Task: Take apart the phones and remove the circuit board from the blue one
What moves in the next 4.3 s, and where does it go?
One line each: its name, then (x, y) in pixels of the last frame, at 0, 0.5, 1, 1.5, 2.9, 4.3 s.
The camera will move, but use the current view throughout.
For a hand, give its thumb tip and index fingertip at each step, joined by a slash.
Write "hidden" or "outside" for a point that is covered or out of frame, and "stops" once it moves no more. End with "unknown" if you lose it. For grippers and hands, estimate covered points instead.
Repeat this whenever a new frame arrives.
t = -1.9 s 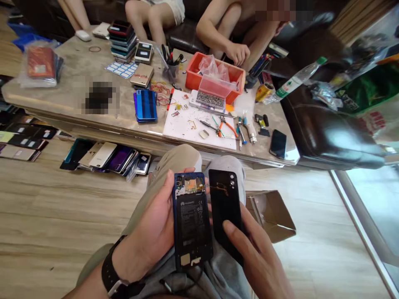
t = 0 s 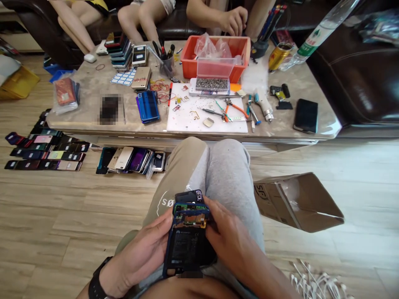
opened blue phone: (186, 241) (186, 243) (187, 243) (185, 239) (184, 233) (183, 232)
left hand: (175, 215)/(186, 208) (175, 214)/(192, 212) (180, 222)/(196, 219) (180, 221)/(198, 216) (185, 215)/(210, 228) (181, 216)/(208, 225)
right hand: (209, 222)/(192, 197) (213, 211)/(200, 197) (211, 221)/(203, 221) (210, 221)/(203, 218) (209, 218)/(207, 214) (207, 219)/(202, 214)

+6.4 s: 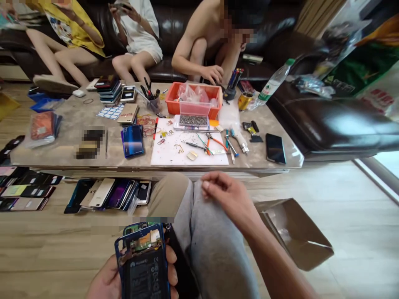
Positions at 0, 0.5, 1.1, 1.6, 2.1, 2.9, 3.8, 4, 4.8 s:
opened blue phone: hidden hidden (157, 287) outside outside (151, 298) outside (149, 297) outside
green pry tool: (202, 141) (203, 142) (214, 160) (256, 223) (185, 236) (170, 208) (166, 237) (164, 235) (171, 239)
right hand: (203, 182)/(200, 181) (202, 139)/(206, 139) (211, 155)/(212, 156) (232, 218)/(234, 219) (171, 249)/(169, 255) (178, 213)/(172, 218) (157, 262)/(156, 265) (154, 251)/(158, 267) (162, 259)/(159, 265)

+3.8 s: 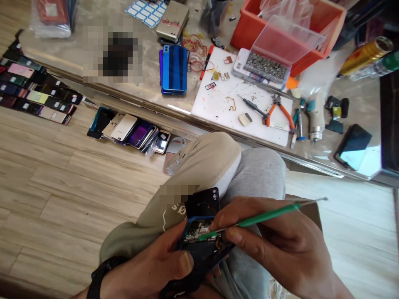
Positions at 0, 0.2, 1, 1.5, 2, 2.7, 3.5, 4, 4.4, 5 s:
green pry tool: (259, 218) (245, 209) (264, 220) (275, 214) (272, 210) (263, 209) (289, 218) (302, 223) (304, 225) (310, 224)
left hand: (190, 257)/(214, 233) (195, 257)/(222, 227) (190, 257)/(216, 237) (185, 244)/(218, 242) (187, 227)/(223, 251) (190, 222)/(221, 238) (188, 233)/(223, 243) (191, 224)/(220, 246) (193, 227)/(224, 245) (187, 228)/(225, 247)
right hand: (223, 233)/(219, 234) (214, 216)/(216, 233) (227, 230)/(220, 233) (243, 222)/(235, 221) (235, 211)/(229, 216) (227, 203)/(228, 220) (241, 213)/(236, 223) (254, 214)/(247, 223) (248, 216)/(240, 226) (254, 215)/(248, 225)

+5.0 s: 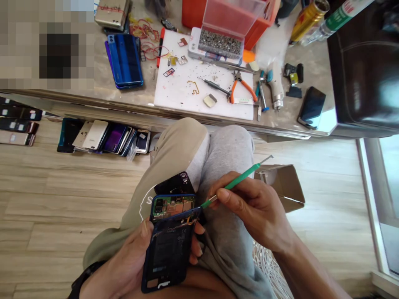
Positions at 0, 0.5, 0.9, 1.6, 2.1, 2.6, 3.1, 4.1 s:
green pry tool: (234, 183) (246, 179) (237, 190) (238, 191) (234, 190) (233, 189) stops
right hand: (214, 189)/(211, 200) (227, 183)/(223, 192) (215, 194)/(212, 204) (216, 196)/(212, 205) (217, 193)/(213, 200) (215, 192)/(213, 200) (217, 188)/(214, 198) (216, 187)/(214, 198)

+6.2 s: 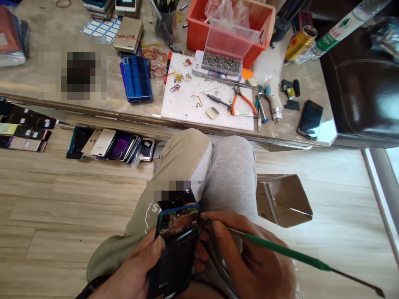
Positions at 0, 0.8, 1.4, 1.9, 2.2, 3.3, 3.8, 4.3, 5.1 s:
opened blue phone: (175, 251) (173, 257) (175, 262) (174, 266) (175, 265) (177, 259) (178, 261) (176, 258) (170, 255)
green pry tool: (281, 249) (281, 241) (286, 239) (275, 274) (273, 276) (235, 184) (210, 176) (246, 189) (271, 257)
left hand: (164, 234)/(190, 235) (169, 217)/(204, 235) (176, 230)/(209, 241) (177, 233)/(208, 244) (180, 232)/(205, 251) (185, 218)/(207, 247) (185, 223)/(209, 251) (178, 219)/(207, 245) (170, 239)/(191, 224)
right hand: (216, 221)/(205, 218) (215, 222)/(206, 218) (219, 222)/(211, 217) (214, 235)/(202, 225) (215, 235)/(201, 228) (207, 197)/(201, 208) (199, 190)/(201, 207) (209, 202)/(202, 205) (212, 226)/(206, 221)

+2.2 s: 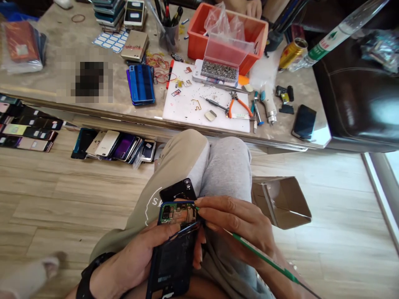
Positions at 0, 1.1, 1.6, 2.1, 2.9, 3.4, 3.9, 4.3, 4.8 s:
opened blue phone: (173, 249) (175, 246) (176, 248) (175, 243) (169, 240) (167, 242) (171, 243) (171, 243) (171, 247)
green pry tool: (259, 253) (229, 178) (207, 171) (238, 181) (258, 239) (253, 240) (223, 173) (217, 171) (218, 169)
left hand: (179, 220)/(201, 239) (183, 208)/(204, 237) (184, 213)/(205, 240) (177, 208)/(203, 234) (170, 225)/(189, 216) (169, 227)/(190, 223) (175, 228)/(196, 228) (174, 228)/(196, 229) (175, 221)/(196, 225)
right hand: (210, 222)/(197, 214) (204, 189)/(198, 199) (196, 183)/(198, 199) (205, 192)/(199, 196) (208, 215)/(202, 209) (207, 213)/(197, 207) (203, 185)/(199, 199) (201, 181)/(199, 200) (197, 186)/(195, 198)

